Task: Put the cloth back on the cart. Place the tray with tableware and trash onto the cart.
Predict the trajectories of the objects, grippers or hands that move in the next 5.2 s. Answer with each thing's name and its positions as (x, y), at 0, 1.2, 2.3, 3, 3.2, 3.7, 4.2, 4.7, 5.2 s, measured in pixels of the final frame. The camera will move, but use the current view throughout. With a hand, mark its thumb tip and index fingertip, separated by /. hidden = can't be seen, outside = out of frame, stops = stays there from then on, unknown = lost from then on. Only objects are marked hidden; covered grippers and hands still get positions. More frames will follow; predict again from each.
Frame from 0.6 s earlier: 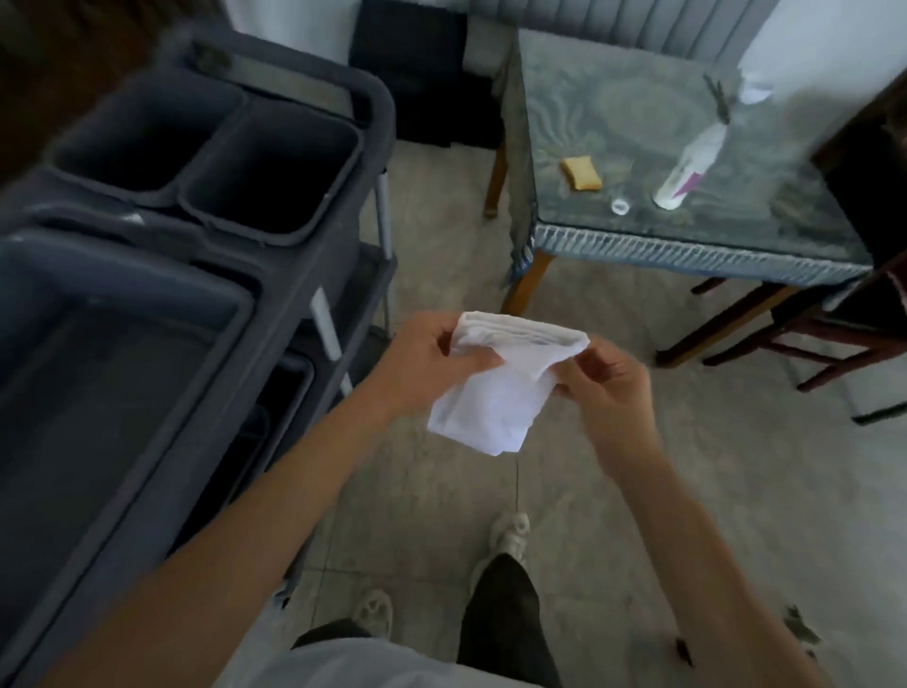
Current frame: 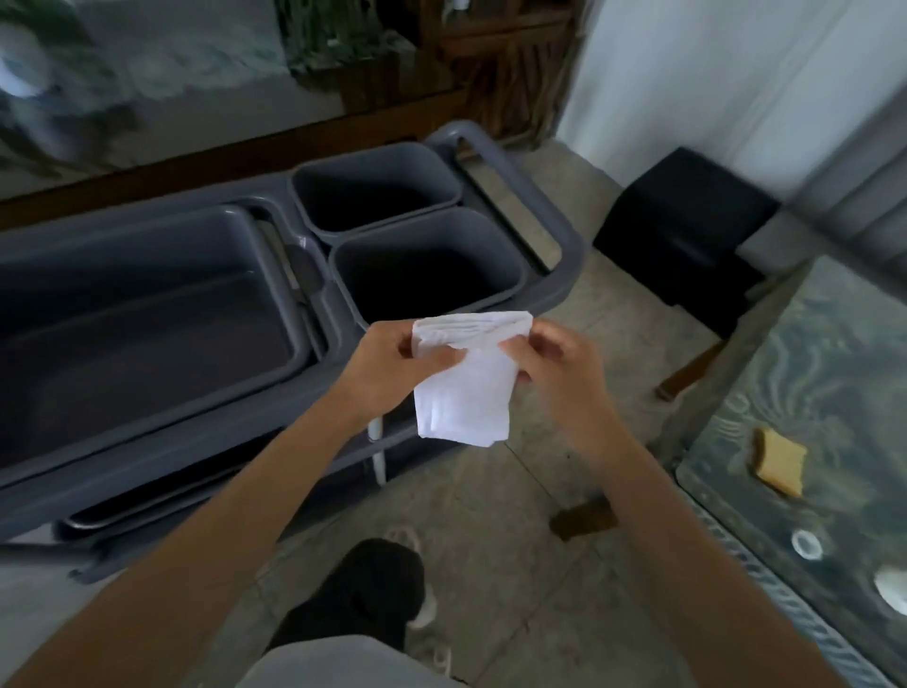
white cloth: (469, 379) (455, 316) stops
left hand: (458, 353)/(461, 341) (453, 354)/(437, 312) (268, 671)/outside unknown
right hand: (506, 341)/(500, 340) (455, 323)/(444, 288) (279, 600)/(159, 536) unknown

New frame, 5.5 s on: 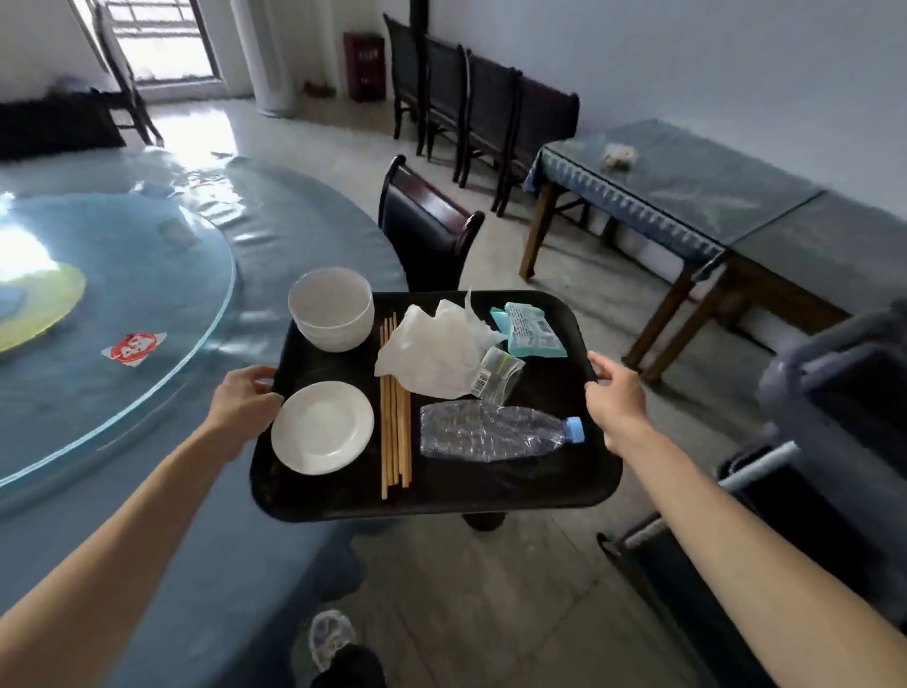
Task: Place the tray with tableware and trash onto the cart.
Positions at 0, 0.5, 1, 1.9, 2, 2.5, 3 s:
black tray with tableware and trash: (435, 403) (694, 415) outside outside outside outside outside
left hand: (275, 408)/(287, 381) (560, 345)/(581, 336) (782, 346)/(801, 357) outside/(898, 359) outside/(903, 360) (902, 336)/(875, 374) outside/(864, 365)
right hand: (594, 393)/(589, 356) outside outside outside outside outside outside

